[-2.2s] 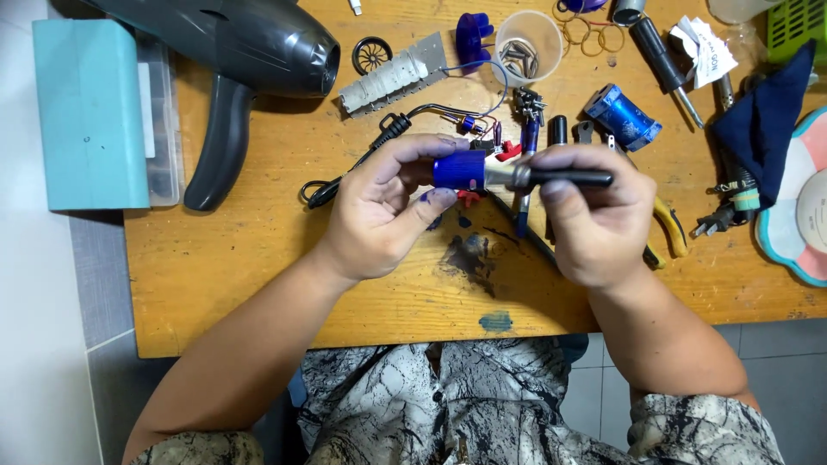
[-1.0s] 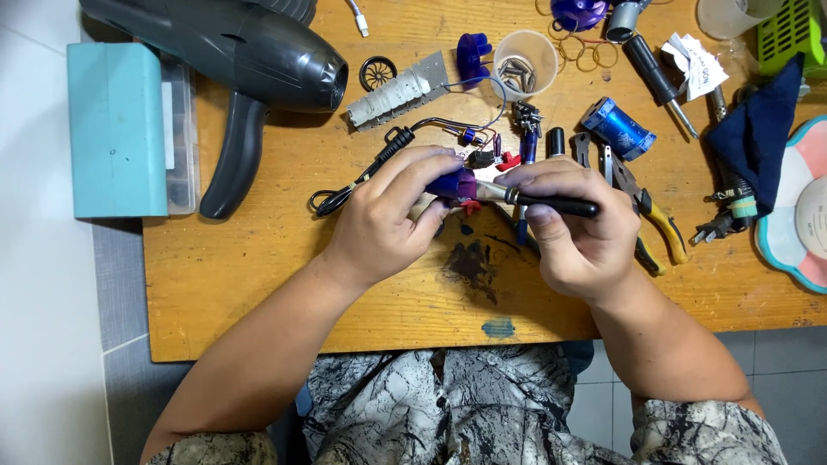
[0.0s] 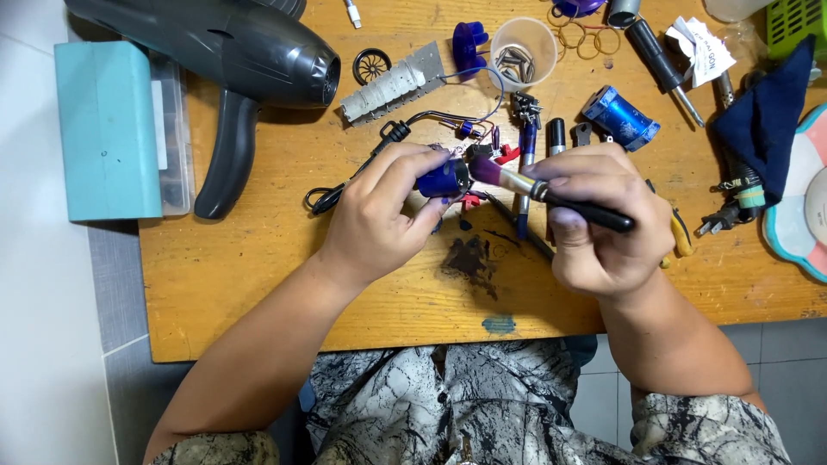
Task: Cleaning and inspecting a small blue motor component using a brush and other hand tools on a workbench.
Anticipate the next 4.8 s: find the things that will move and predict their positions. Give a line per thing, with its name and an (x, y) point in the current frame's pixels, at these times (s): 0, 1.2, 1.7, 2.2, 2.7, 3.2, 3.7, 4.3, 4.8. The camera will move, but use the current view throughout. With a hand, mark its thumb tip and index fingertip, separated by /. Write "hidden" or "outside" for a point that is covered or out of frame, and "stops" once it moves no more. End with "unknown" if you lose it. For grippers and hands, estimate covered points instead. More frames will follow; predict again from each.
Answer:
small blue cylindrical motor housing: (443, 180) (448, 178) (455, 190) (456, 186) (451, 169) (454, 182) stops
black-handled brush with purple bristles: (548, 194) (539, 195) (526, 198) (517, 204) (549, 187) (534, 194) (525, 196) (535, 197) (557, 190)
left hand: (446, 193)/(446, 157) (447, 197)/(461, 149) (452, 201)/(469, 160) (442, 191)/(465, 158) (447, 192)/(451, 145) (445, 185)/(457, 155) (456, 207)/(469, 162) (456, 198)/(461, 153) (453, 199)/(465, 154)
right hand: (551, 210)/(544, 191) (544, 209)/(539, 188) (528, 209)/(523, 192) (523, 207)/(514, 195) (551, 196)/(546, 183) (532, 204)/(531, 188) (532, 198)/(524, 184) (540, 200)/(533, 188) (558, 201)/(555, 187)

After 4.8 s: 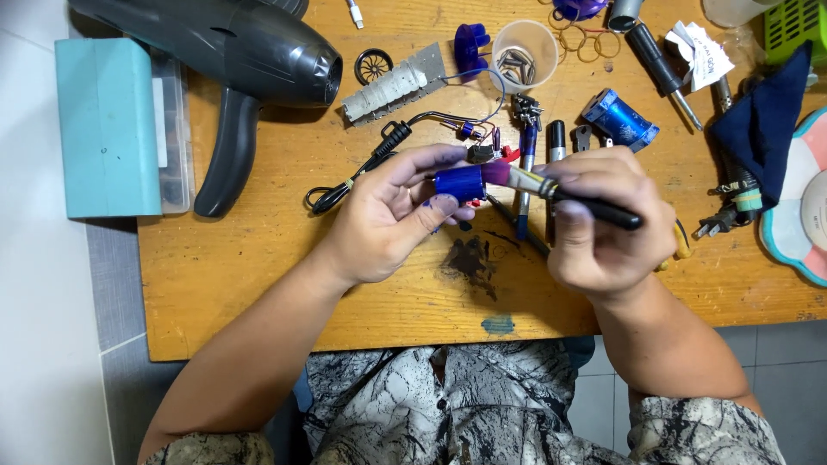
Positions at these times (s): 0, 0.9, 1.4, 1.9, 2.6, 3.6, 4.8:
small blue cylindrical motor housing: (459, 183) (453, 181) (463, 200) (459, 186) (456, 177) (469, 187) (458, 181)
black-handled brush with purple bristles: (557, 192) (550, 207) (532, 213) (535, 204) (548, 188) (549, 190) (565, 193)
left hand: (453, 201)/(466, 156) (455, 203)/(461, 151) (459, 217)/(470, 172) (458, 206)/(462, 161) (443, 187)/(455, 153) (453, 209)/(458, 164) (451, 210)/(456, 149)
right hand: (558, 204)/(555, 189) (564, 212)/(558, 204) (537, 216)/(532, 205) (542, 208)/(536, 196) (552, 204)/(546, 185) (560, 189)/(552, 181) (583, 221)/(583, 196)

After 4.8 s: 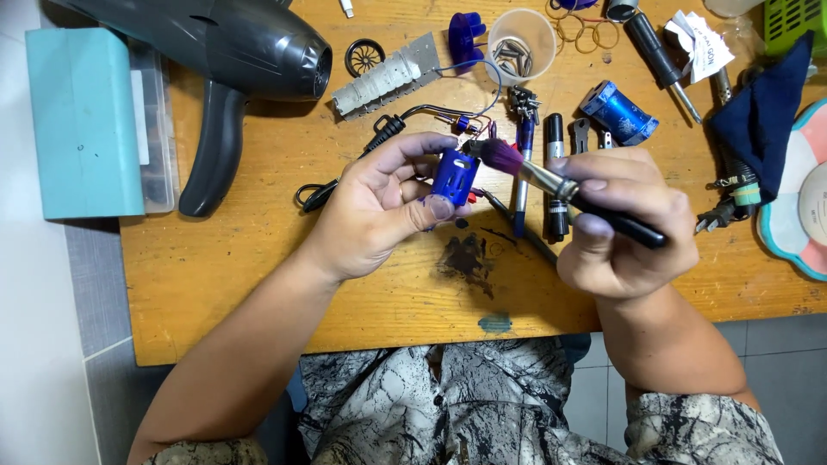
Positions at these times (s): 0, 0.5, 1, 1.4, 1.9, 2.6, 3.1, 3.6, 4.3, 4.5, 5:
small blue cylindrical motor housing: (455, 177) (453, 177) (459, 184) (456, 182) (462, 186) (461, 194) (459, 197) (465, 204) (460, 186) (458, 191) (459, 198)
black-handled brush with purple bristles: (566, 190) (559, 189) (555, 198) (561, 204) (576, 199) (568, 217) (569, 193) (560, 194) (566, 171) (576, 195) (573, 203)
left hand: (447, 207)/(453, 144) (452, 223)/(453, 142) (451, 215)/(466, 144) (455, 219)/(460, 155) (452, 221)/(465, 146) (461, 235)/(458, 161) (462, 239)/(464, 164) (467, 243)/(460, 172) (458, 229)/(460, 147) (460, 228)/(461, 157) (462, 240)/(472, 164)
right hand: (585, 219)/(584, 193) (580, 206)/(579, 184) (582, 205)/(575, 189) (588, 217)/(584, 195) (604, 213)/(596, 189) (600, 228)/(585, 203) (597, 207)/(595, 186) (588, 203)/(585, 186) (593, 180)/(595, 165) (612, 201)/(603, 182) (610, 211)/(601, 191)

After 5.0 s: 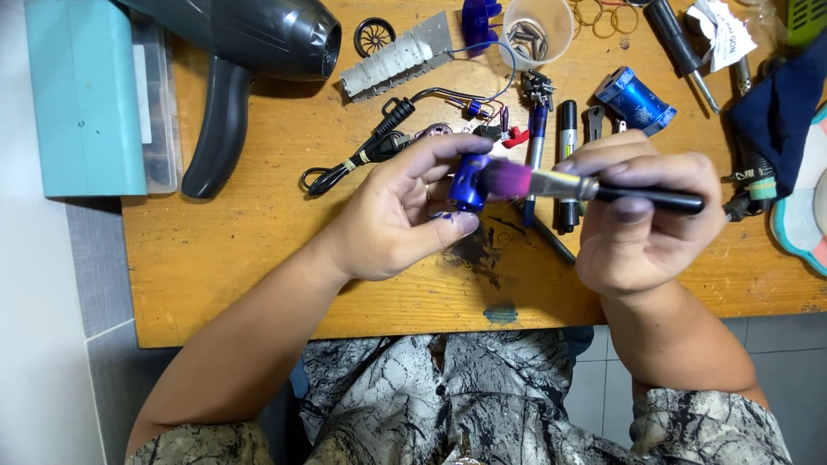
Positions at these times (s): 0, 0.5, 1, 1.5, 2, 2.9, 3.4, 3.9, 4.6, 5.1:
small blue cylindrical motor housing: (469, 182) (469, 178) (462, 178) (455, 187) (458, 186) (478, 222) (453, 175) (471, 179) (470, 180) (473, 187)
black-handled brush with purple bristles: (589, 189) (596, 186) (586, 200) (565, 200) (569, 194) (624, 166) (570, 183) (592, 187) (587, 198) (606, 233)
left hand: (472, 226)/(484, 146) (473, 223)/(464, 155) (470, 219)/(474, 148) (471, 223)/(459, 165) (475, 219)/(477, 160) (490, 249)/(485, 204) (467, 202)/(485, 143) (470, 205)/(487, 151) (468, 197)/(491, 145) (474, 207)/(494, 153)
right hand: (629, 196)/(618, 176) (631, 198)/(622, 178) (626, 210)/(612, 185) (599, 199)/(586, 184) (597, 192)/(589, 183) (661, 167)/(644, 147) (598, 184)/(587, 165) (622, 189)/(610, 173) (623, 225)/(615, 190) (644, 264)/(634, 237)

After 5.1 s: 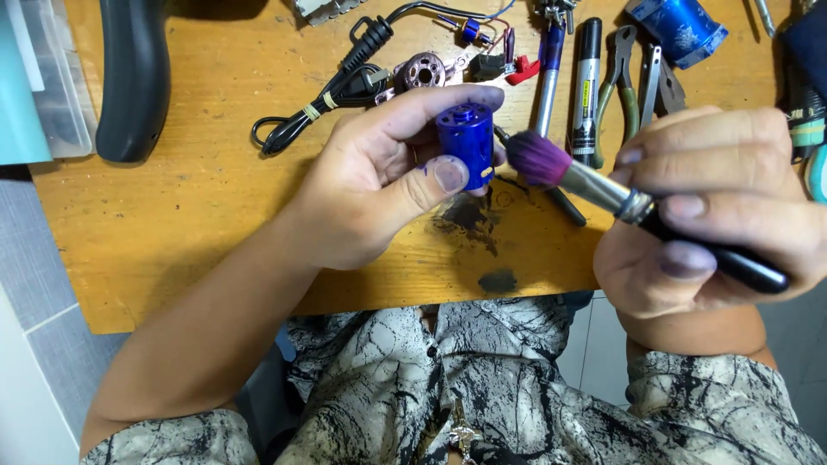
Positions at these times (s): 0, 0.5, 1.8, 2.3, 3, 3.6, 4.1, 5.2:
small blue cylindrical motor housing: (467, 145) (470, 142) (458, 120) (448, 110) (450, 123) (466, 112) (452, 126) (480, 243)
black-handled brush with purple bristles: (641, 209) (595, 226) (597, 201) (563, 219) (592, 221) (590, 216) (579, 224) (688, 31)
left hand: (467, 172)/(493, 98) (472, 174)/(490, 99) (451, 149)/(456, 82) (453, 151)/(461, 61) (464, 167)/(477, 95) (459, 162)/(466, 82) (470, 175)/(463, 102) (466, 256)/(489, 231)
right hand: (694, 255)/(678, 214) (623, 258)/(613, 224) (601, 234)/(605, 202) (578, 238)/(570, 203) (606, 240)/(602, 207) (612, 239)/(610, 201) (598, 240)/(602, 206) (642, 17)/(636, 16)

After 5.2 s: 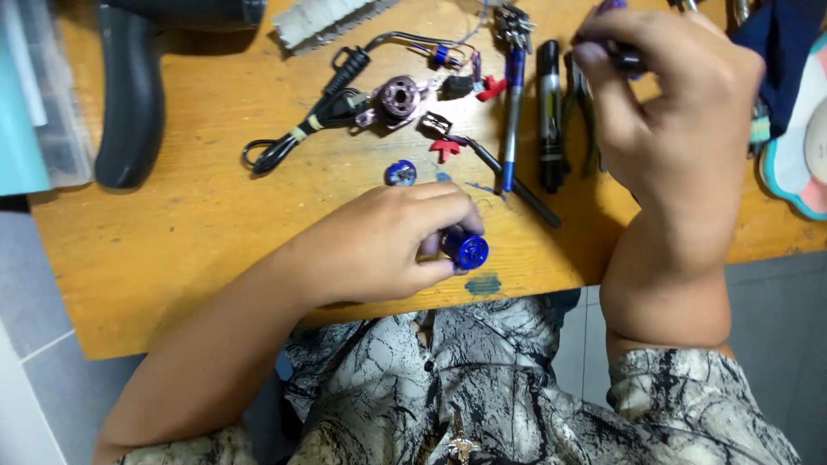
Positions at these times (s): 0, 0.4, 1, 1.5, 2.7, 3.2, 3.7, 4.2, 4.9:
small blue cylindrical motor housing: (465, 248) (459, 243) (457, 227) (444, 197) (437, 184) (435, 186) (442, 179) hidden hidden
black-handled brush with purple bristles: (620, 46) (596, 63) (564, 85) stops
dark metal punch rod: (514, 182) (514, 182) (492, 162) (525, 173) (499, 129) (479, 141) (471, 153) (474, 167) (471, 164)
blue metal block with holes: (622, 39) (622, 39) (622, 39) (622, 39) (622, 39) (622, 39) (622, 39) (658, 17) (687, 209)
left hand: (453, 262)/(472, 237) (445, 255)/(451, 229) (443, 239)/(450, 211) (436, 215)/(435, 181) (434, 161)/(439, 157) (433, 161)/(438, 155) (457, 174)/(470, 145) (449, 174)/(475, 157) (442, 169)/(470, 148)
right hand: (590, 37)/(585, 37) (544, 101)/(560, 61) (488, 164)/(492, 127) (536, 115)/(511, 99) (446, 173)/(450, 156) (443, 172)/(432, 148) (514, 148)/(523, 115) (627, 25)/outside (598, 189)/(640, 57)

